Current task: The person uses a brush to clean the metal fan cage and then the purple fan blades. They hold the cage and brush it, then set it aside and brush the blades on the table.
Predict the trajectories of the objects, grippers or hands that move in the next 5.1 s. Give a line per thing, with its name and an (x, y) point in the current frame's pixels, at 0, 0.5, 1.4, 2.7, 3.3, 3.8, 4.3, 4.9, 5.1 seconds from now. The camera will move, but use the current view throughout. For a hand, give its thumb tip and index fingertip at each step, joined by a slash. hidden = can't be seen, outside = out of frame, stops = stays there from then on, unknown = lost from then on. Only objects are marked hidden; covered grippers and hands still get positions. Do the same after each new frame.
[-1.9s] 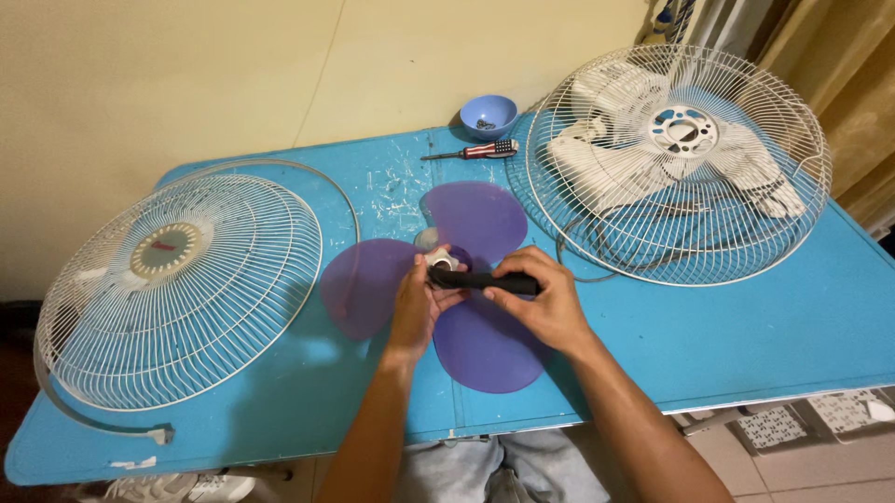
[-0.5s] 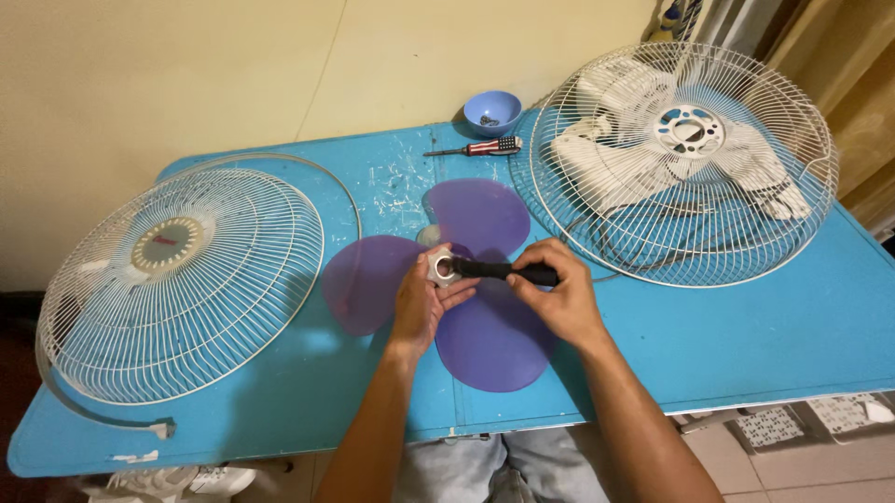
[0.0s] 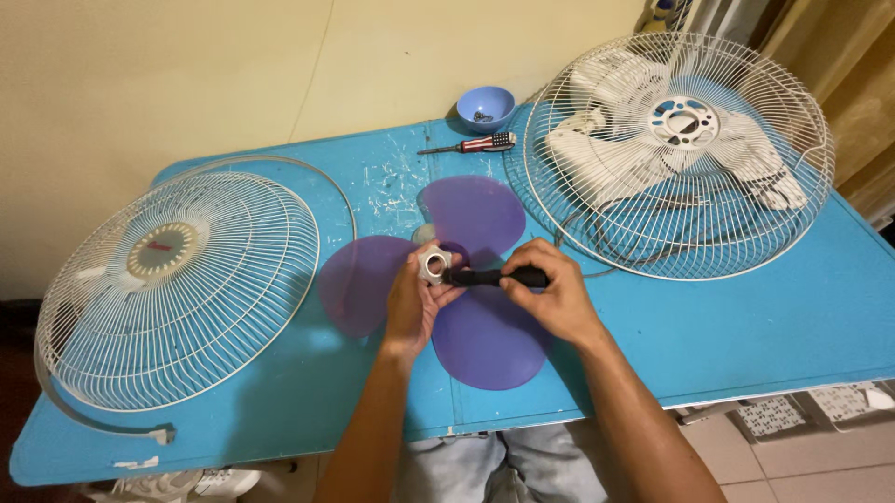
left hand: (409, 256)/(436, 242) (411, 256)/(435, 243) (421, 254)/(447, 248) (420, 253)/(451, 245) (417, 252)/(441, 242) (420, 254)/(442, 243) stops
right hand: (503, 285)/(507, 271) (499, 285)/(502, 272) (501, 286)/(505, 272) (514, 272)/(519, 262) (513, 283)/(512, 272) (521, 268)/(523, 259) (516, 270)/(520, 259) (513, 281)/(514, 271) (511, 282)/(514, 272)

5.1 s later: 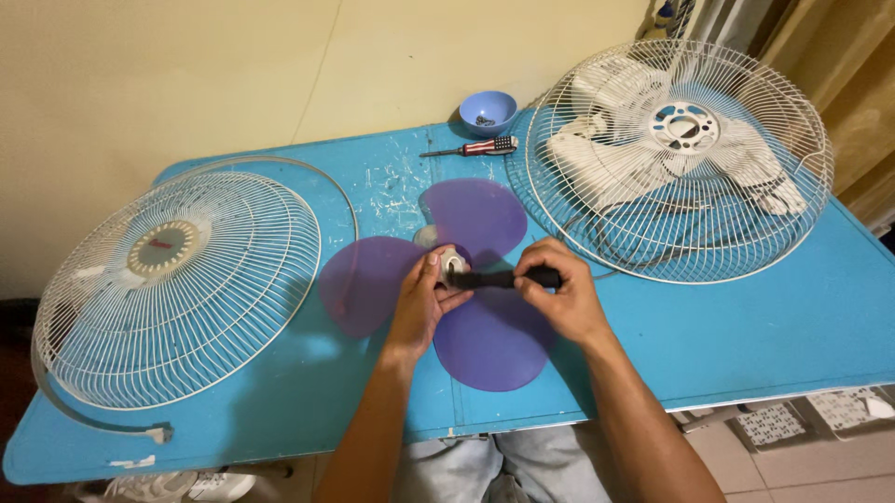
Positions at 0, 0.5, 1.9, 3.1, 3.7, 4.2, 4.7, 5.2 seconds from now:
black cleaning brush: (503, 279) (508, 272) (508, 281) (569, 223) (574, 225) (513, 265) stops
white plastic lock nut: (453, 267) (456, 269) (453, 268) (576, 278) (589, 284) (601, 289) stops
left hand: (429, 255)/(454, 248) (435, 256)/(457, 249) (432, 253)/(455, 245) (578, 288)/(575, 264) (578, 308)/(577, 274) (438, 319)/(421, 308) (436, 279)/(440, 284) (425, 258)/(434, 251)
right hand: (516, 284)/(519, 273) (522, 276)/(523, 267) (524, 276)/(528, 272) (587, 228)/(595, 226) (594, 231)/(601, 227) (519, 270)/(527, 256) (523, 278)/(523, 263) (520, 274)/(520, 260)

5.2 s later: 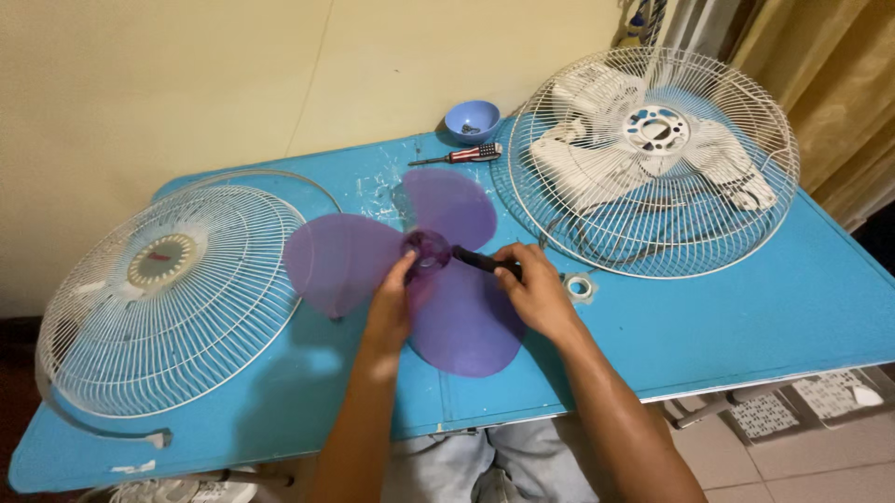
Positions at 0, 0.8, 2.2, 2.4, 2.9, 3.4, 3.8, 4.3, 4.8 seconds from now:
black cleaning brush: (487, 263) (491, 247) (492, 230) (495, 228) (487, 226) (479, 212) (441, 210) (433, 220) (447, 219)
purple three-blade fan propeller: (425, 253) (401, 240) (412, 239) (429, 241) (431, 271) (414, 235) (400, 239) (399, 244) (408, 250)
left hand: (409, 260)/(419, 253) (379, 252)/(399, 236) (398, 254)/(402, 232) (432, 267)/(427, 238) (436, 295)/(429, 265) (412, 246)/(417, 228) (393, 232)/(402, 221) (394, 236)/(403, 219) (406, 241)/(412, 227)
right hand: (497, 271)/(498, 258) (497, 255)/(500, 237) (498, 246)/(508, 220) (489, 246)/(498, 219) (476, 257)/(479, 233) (496, 222)/(489, 201) (451, 213)/(448, 200) (435, 224)/(432, 207) (454, 205)/(450, 203)

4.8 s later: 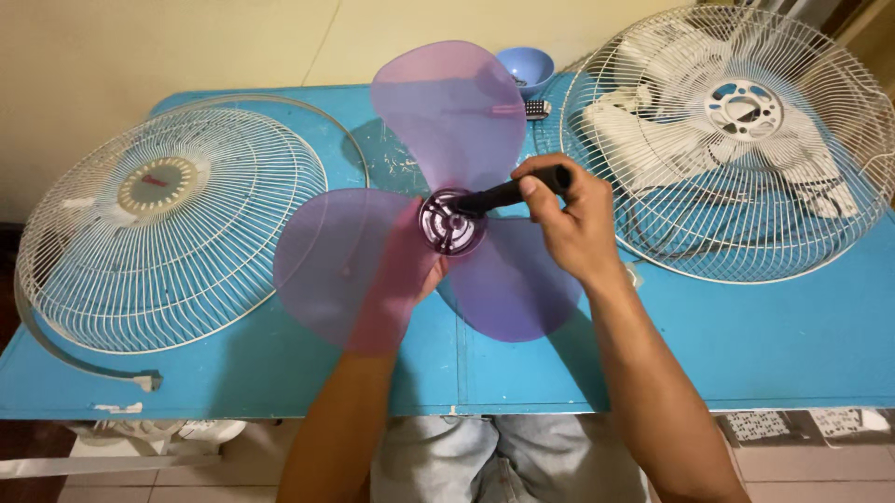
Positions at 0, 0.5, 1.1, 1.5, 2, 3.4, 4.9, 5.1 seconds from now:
black cleaning brush: (508, 193) (504, 193) (507, 190) (492, 200) (520, 220) (491, 198) (535, 208) (547, 192)
purple three-blade fan propeller: (452, 222) (453, 223) (457, 222) (455, 220) (448, 217) (449, 210) (453, 209) (477, 219)
left hand: (447, 211)/(456, 194) (446, 207)/(462, 194) (443, 208)/(460, 197) (422, 197)/(464, 190) (422, 195)/(449, 187) (460, 221)/(458, 193) (467, 228)/(448, 192) (457, 234)/(470, 208)
right hand: (520, 178)/(514, 173) (528, 185)/(519, 177) (517, 189)/(516, 178) (496, 202)/(498, 184) (534, 211)/(530, 203) (470, 179)/(496, 187) (559, 190)/(555, 193) (569, 201)/(569, 181)

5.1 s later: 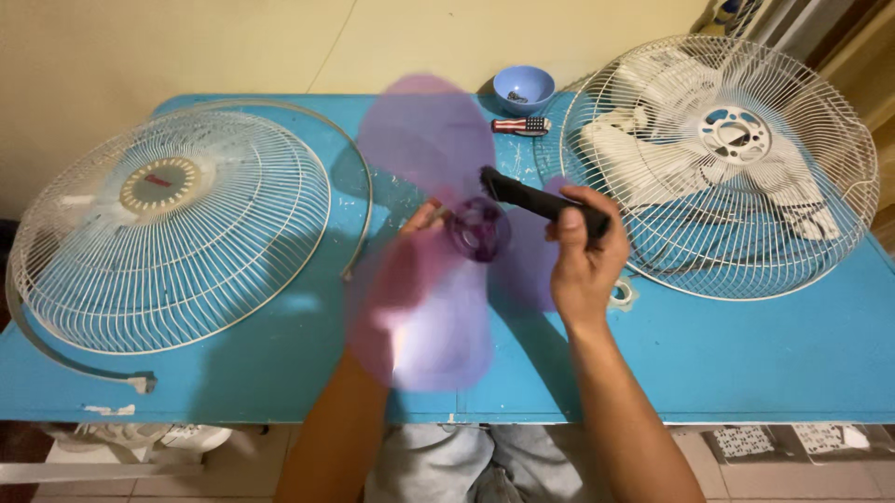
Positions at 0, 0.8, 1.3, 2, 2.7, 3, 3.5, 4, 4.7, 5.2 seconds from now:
black cleaning brush: (545, 204) (502, 213) (484, 226) (487, 211) (469, 241) (464, 243) (470, 234) (485, 235) (485, 234) (498, 210)
purple three-blade fan propeller: (477, 229) (460, 265) stops
left hand: (458, 243)/(471, 218) (409, 274)/(399, 247) (460, 299)/(435, 236) (457, 285)/(440, 238) stops
right hand: (566, 212)/(566, 195) (497, 223)/(509, 204) (487, 223)/(485, 211) (494, 208)/(494, 203) (460, 249)/(464, 237) (459, 252)/(462, 237) (474, 234)/(476, 225) (488, 240)/(486, 231) (489, 245)/(483, 233) (504, 214)/(505, 200)

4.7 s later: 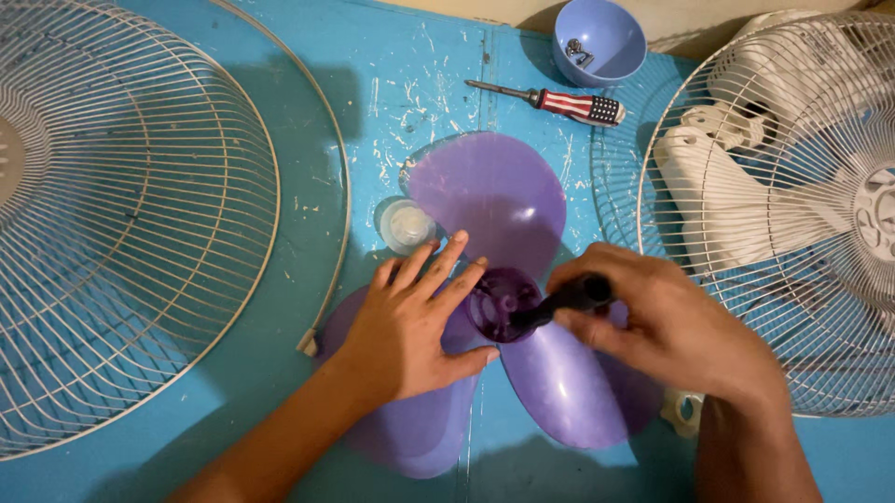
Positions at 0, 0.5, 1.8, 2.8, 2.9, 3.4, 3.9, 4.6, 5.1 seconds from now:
black cleaning brush: (562, 300) (590, 260) (598, 309) (629, 287) (590, 330) (637, 294) (651, 276) (647, 273) (621, 305)
purple three-blade fan propeller: (503, 303) (503, 303) (482, 317) (473, 339) (475, 337) (474, 335) stops
left hand: (488, 355)/(479, 264) (489, 355)/(480, 264) (491, 364)/(465, 300) (494, 376)/(464, 301) (495, 376)/(469, 299) (492, 373)/(477, 291) (503, 363)/(477, 296) (497, 375)/(484, 291) (506, 366)/(487, 290)
right hand: (568, 326)/(558, 295) (601, 273)/(603, 241) (611, 325)/(620, 299) (634, 305)/(650, 281) (602, 350)/(611, 316) (644, 311)/(659, 286) (656, 292)/(674, 271) (652, 296)/(666, 274) (634, 327)/(641, 300)

